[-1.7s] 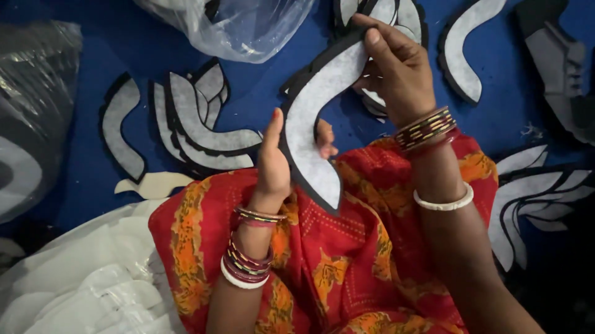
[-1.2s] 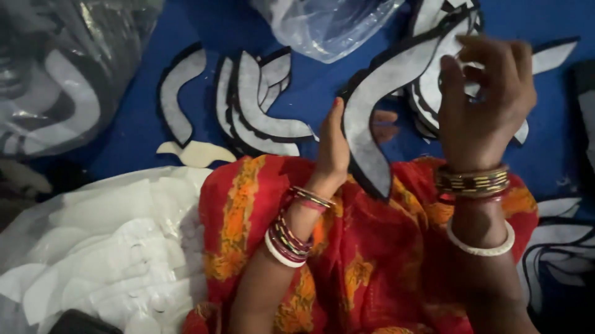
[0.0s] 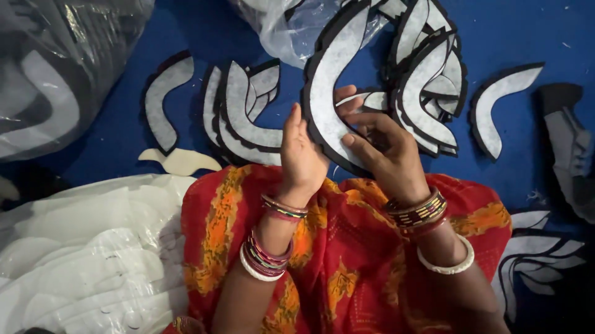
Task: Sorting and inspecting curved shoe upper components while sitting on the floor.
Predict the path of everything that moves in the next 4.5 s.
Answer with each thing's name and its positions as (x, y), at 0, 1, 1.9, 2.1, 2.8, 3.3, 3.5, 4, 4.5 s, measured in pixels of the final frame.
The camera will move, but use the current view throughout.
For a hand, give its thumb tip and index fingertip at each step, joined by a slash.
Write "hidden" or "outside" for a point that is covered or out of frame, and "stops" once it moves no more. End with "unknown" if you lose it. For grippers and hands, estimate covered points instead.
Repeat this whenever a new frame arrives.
curved grey shoe piece with black border: hidden (235, 64) (413, 112) (418, 121) (417, 128) (414, 124) (413, 123) (418, 118) hidden
curved grey shoe piece with black border: (323, 93) (201, 92) (385, 102) (394, 105) hidden hidden hidden hidden (357, 117)
left hand: (292, 102)/(336, 87) (234, 98)/(250, 122) (347, 167)/(371, 131) (354, 184)/(379, 144) (401, 195)/(411, 145) (399, 188)/(409, 141) (399, 186)/(409, 139) (397, 178)/(408, 137) (369, 148)/(379, 119)
right hand: (347, 141)/(350, 124) (338, 172)/(345, 138) (450, 108)/(463, 53) (469, 111)/(457, 54) (450, 105)/(436, 58) (449, 89)/(435, 60) (447, 88)/(430, 54) (470, 75)/(428, 63) (420, 90)/(433, 71)

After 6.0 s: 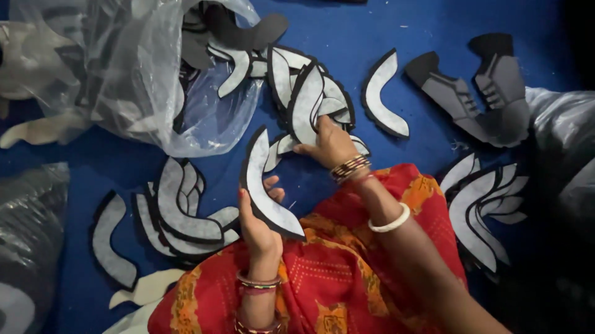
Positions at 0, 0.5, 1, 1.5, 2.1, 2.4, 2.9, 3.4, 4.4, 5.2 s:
curved grey shoe piece with black border: (258, 190) hidden hidden hidden hidden hidden hidden hidden hidden (148, 232)
curved grey shoe piece with black border: (304, 107) (242, 169) (237, 173) (233, 178) (234, 178) (232, 181) (224, 180) (212, 186) (173, 204) (133, 247)
left hand: (239, 192)/(255, 174) (220, 200)/(238, 177) (218, 197)/(240, 174) (214, 200)/(240, 172) (222, 201)/(250, 176) (221, 201)/(248, 176) (218, 202)/(242, 179) (205, 208)/(221, 183) (163, 219)/(175, 189) (152, 229)/(138, 220)
right hand: (297, 151)/(319, 129) (257, 195)/(253, 167) (249, 201)/(244, 174) (249, 206)/(242, 181) (249, 209)/(240, 186) (250, 208)/(238, 182) (249, 215)/(235, 184) (253, 231)/(234, 193) (255, 212)/(240, 188) (268, 251)/(263, 238)

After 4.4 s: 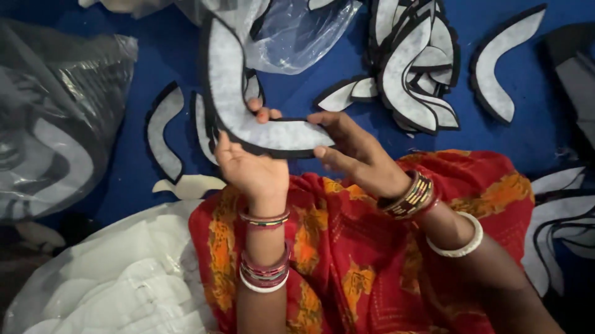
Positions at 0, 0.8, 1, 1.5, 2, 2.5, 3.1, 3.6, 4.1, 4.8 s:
curved grey shoe piece with black border: hidden (207, 139) (198, 156) hidden hidden hidden hidden hidden hidden (380, 133)
curved grey shoe piece with black border: (237, 116) (184, 153) (286, 193) (230, 121) (222, 116) (225, 122) (234, 116) (238, 113) (229, 127) hidden
left hand: (224, 128)/(243, 100) (211, 137)/(199, 122) (211, 143)/(197, 139) (212, 138)/(240, 108) (210, 137)/(224, 98) (206, 135)/(230, 105) (208, 135)/(231, 97) (211, 126)/(234, 90) (212, 139)/(235, 118) (364, 193)/(375, 149)
right hand: (320, 154)/(311, 121) (322, 203)/(321, 187) (327, 206)/(329, 194) (319, 162)/(314, 131) (316, 149)/(312, 124) (313, 154)/(309, 128) (315, 153)/(311, 130) (320, 154)/(319, 128) (327, 156)/(327, 127) (432, 105)/(391, 57)

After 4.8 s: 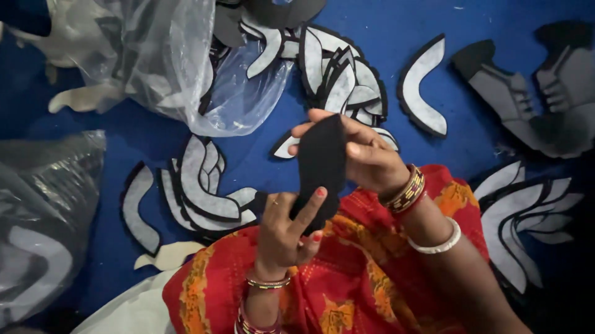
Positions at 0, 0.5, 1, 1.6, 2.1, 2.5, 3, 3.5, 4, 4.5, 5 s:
curved grey shoe piece with black border: (319, 176) (318, 179) (326, 186) (340, 199) (276, 170) (252, 171) (248, 168) (247, 162) hidden hidden hidden
curved grey shoe piece with black border: hidden hidden hidden hidden (299, 139) (414, 93) (424, 74) stops
curved grey shoe piece with black border: (338, 91) (338, 91) (338, 91) (338, 91) (338, 91) (338, 91) (337, 94) (290, 116) (257, 158) (250, 165) (255, 161)
left hand: (319, 231)/(320, 189) (323, 237)/(321, 190) (321, 243)/(326, 199) (340, 235)/(351, 207) (275, 198)/(282, 161) (231, 176)/(259, 157) (225, 172)/(250, 146) (226, 172)/(249, 149) (231, 174)/(255, 152) (231, 175)/(253, 151) (235, 176)/(257, 154)
right hand: (351, 148)/(312, 112) (346, 147)/(309, 117) (365, 161)/(317, 142) (394, 181)/(344, 158) (312, 124)/(309, 111) (482, 18)/(482, 20) (331, 133)/(350, 112) (306, 137)/(307, 126) (267, 175)/(265, 154) stops

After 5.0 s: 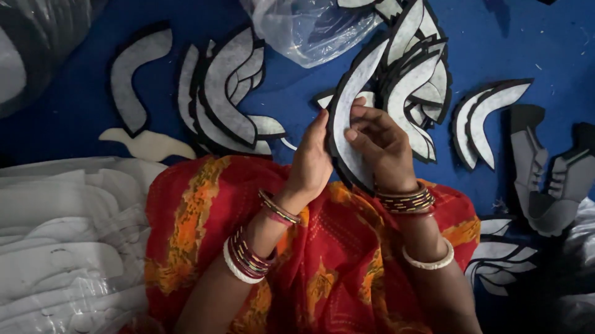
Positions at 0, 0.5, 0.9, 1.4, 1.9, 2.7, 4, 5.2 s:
curved grey shoe piece with black border: hidden hidden hidden hidden (445, 125) (446, 165) (452, 154) hidden
curved grey shoe piece with black border: (344, 113) (336, 102) (259, 78) (242, 70) hidden hidden hidden (352, 149)
left hand: (319, 116)/(347, 106) (321, 115)/(344, 106) (259, 73)/(288, 52) (259, 75)/(287, 60) (399, 165)/(418, 131) (417, 218)/(442, 180) (419, 211)/(443, 169) (346, 135)/(385, 139)
right hand: (351, 134)/(354, 112) (344, 132)/(359, 125) (340, 165)/(347, 123) (341, 170)/(365, 130) (478, 127)/(464, 79) (496, 166)/(459, 111) (500, 124)/(455, 101) (436, 108)/(435, 89)

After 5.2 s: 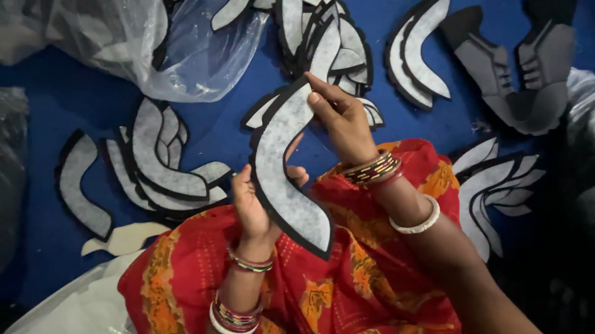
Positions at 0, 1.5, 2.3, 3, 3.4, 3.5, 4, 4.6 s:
curved grey shoe piece with black border: hidden hidden hidden (232, 207) (146, 241) (156, 264) (151, 283) (150, 258)
curved grey shoe piece with black border: (271, 167) (286, 161) (259, 159) (260, 218) hidden hidden hidden hidden
left hand: (246, 166)/(284, 149) (247, 163)/(294, 143) (236, 158)/(269, 137) (169, 171)/(158, 137) (179, 222)/(126, 200) (183, 202)/(138, 225) (187, 206)/(173, 293) (166, 254)/(173, 237)
right hand: (312, 97)/(306, 78) (300, 99)/(295, 85) (295, 93)/(290, 78) (292, 239)/(287, 199) (289, 282)/(289, 256) (288, 287)/(286, 264) (284, 285)/(281, 270) (291, 234)/(277, 221)

